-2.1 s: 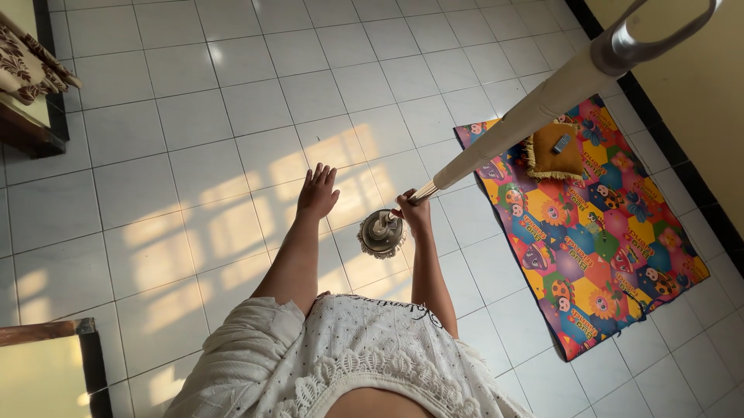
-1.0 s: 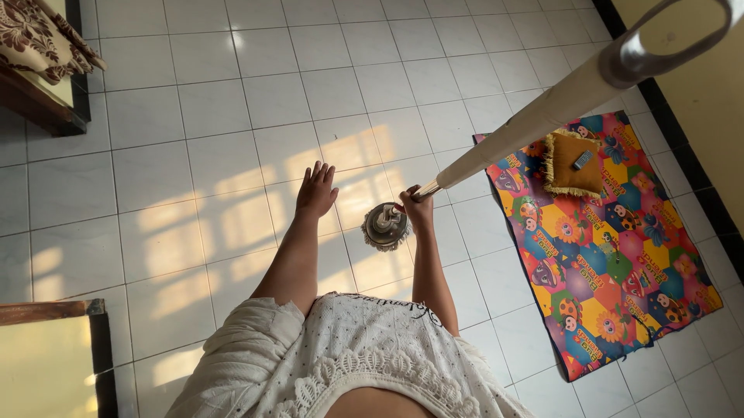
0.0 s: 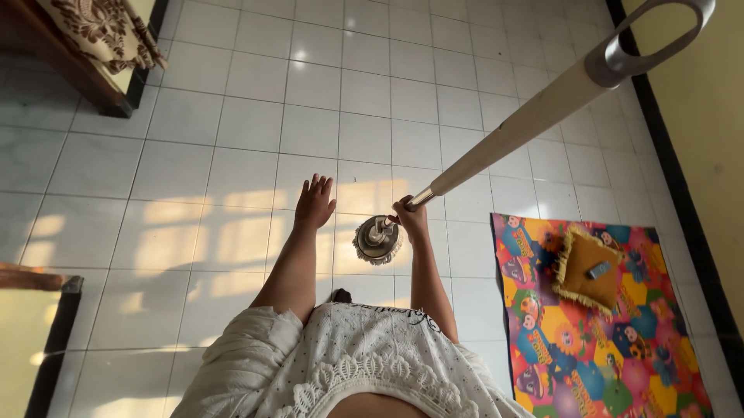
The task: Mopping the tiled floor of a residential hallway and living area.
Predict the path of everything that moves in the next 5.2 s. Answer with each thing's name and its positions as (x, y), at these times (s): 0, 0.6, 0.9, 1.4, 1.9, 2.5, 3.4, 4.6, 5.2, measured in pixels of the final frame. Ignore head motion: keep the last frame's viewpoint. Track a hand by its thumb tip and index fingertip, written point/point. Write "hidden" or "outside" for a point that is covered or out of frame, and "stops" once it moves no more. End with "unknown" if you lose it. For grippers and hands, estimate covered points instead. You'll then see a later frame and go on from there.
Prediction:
spin mop with cream handle: (464, 168) (447, 150) (447, 148) (449, 145) (457, 146) (426, 97) (405, 75) (408, 62) (409, 14)
left hand: (336, 199)/(330, 176) (331, 197)/(323, 174) (331, 197)/(322, 174) (333, 195)/(325, 173) (337, 186)/(329, 164) (319, 138)/(313, 116) (293, 111)/(287, 90) (287, 101)/(280, 81) (300, 67)/(291, 47)
right hand: (394, 203)/(398, 207) (390, 194)/(394, 197) (390, 193)/(393, 197) (394, 193)/(398, 197) (396, 185)/(400, 190) (374, 142)/(378, 145) (348, 110)/(351, 114) (349, 85)/(351, 94) (357, 46)/(360, 52)

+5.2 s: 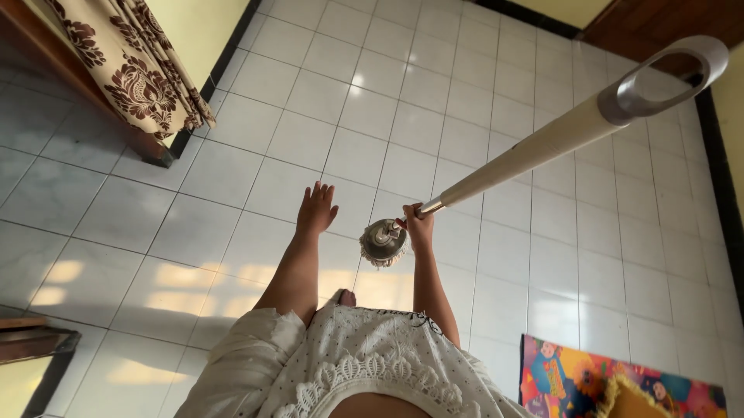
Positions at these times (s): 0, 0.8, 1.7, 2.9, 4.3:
spin mop with cream handle: (472, 185) (470, 168) (458, 163) (437, 104) (435, 88)
left hand: (337, 205)/(332, 183) (343, 200)/(337, 179) (335, 201)/(327, 180) (327, 132)/(323, 113) (320, 112)/(317, 95)
right hand: (405, 205)/(407, 211) (407, 199)/(408, 205) (398, 196)/(401, 201) (379, 132)/(383, 137) (377, 106)/(378, 112)

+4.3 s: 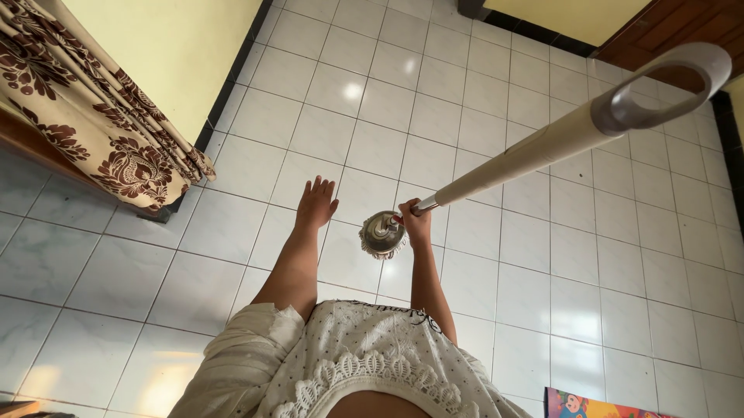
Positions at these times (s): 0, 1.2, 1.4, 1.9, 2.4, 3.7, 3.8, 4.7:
spin mop with cream handle: (467, 185) (485, 97) (484, 84) (481, 73) (478, 72) (466, 44) (461, 34) (449, 7)
left hand: (337, 199)/(332, 180) (359, 139)/(351, 123) (360, 132)/(352, 116) (361, 126)/(352, 112) (361, 125)/(352, 111) (355, 96)/(347, 83) (351, 88)/(344, 76) (341, 48)/(336, 36)
right hand: (401, 202)/(403, 208) (421, 128)/(423, 133) (424, 116)/(427, 121) (423, 111)/(426, 115) (422, 108)/(425, 113) (413, 82)/(417, 85) (409, 73)/(413, 77) (394, 37)/(398, 41)

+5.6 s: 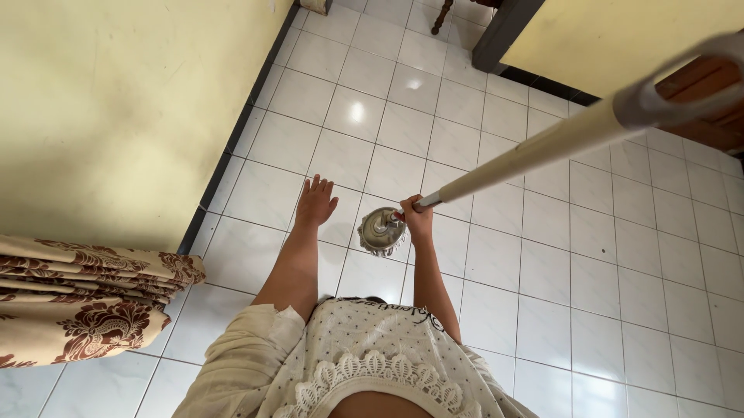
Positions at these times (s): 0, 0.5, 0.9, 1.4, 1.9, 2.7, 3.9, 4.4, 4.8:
spin mop with cream handle: (472, 182) (477, 174) (480, 109) (483, 70) (485, 68) (489, 67) (467, 28) (476, 17) (467, 10)
left hand: (337, 196)/(331, 180) (336, 191)/(329, 175) (353, 152)/(345, 137) (363, 128)/(354, 115) (367, 125)/(358, 113) (372, 125)/(363, 113) (361, 75)/(355, 63) (359, 51)/(355, 39) (357, 49)/(352, 39)
right hand: (402, 199)/(406, 204) (406, 184)/(409, 189) (417, 141)/(419, 147) (426, 111)/(431, 115) (431, 109)/(436, 113) (434, 110)/(441, 112) (417, 68)/(420, 72) (415, 43)/(417, 47) (413, 39)/(415, 43)

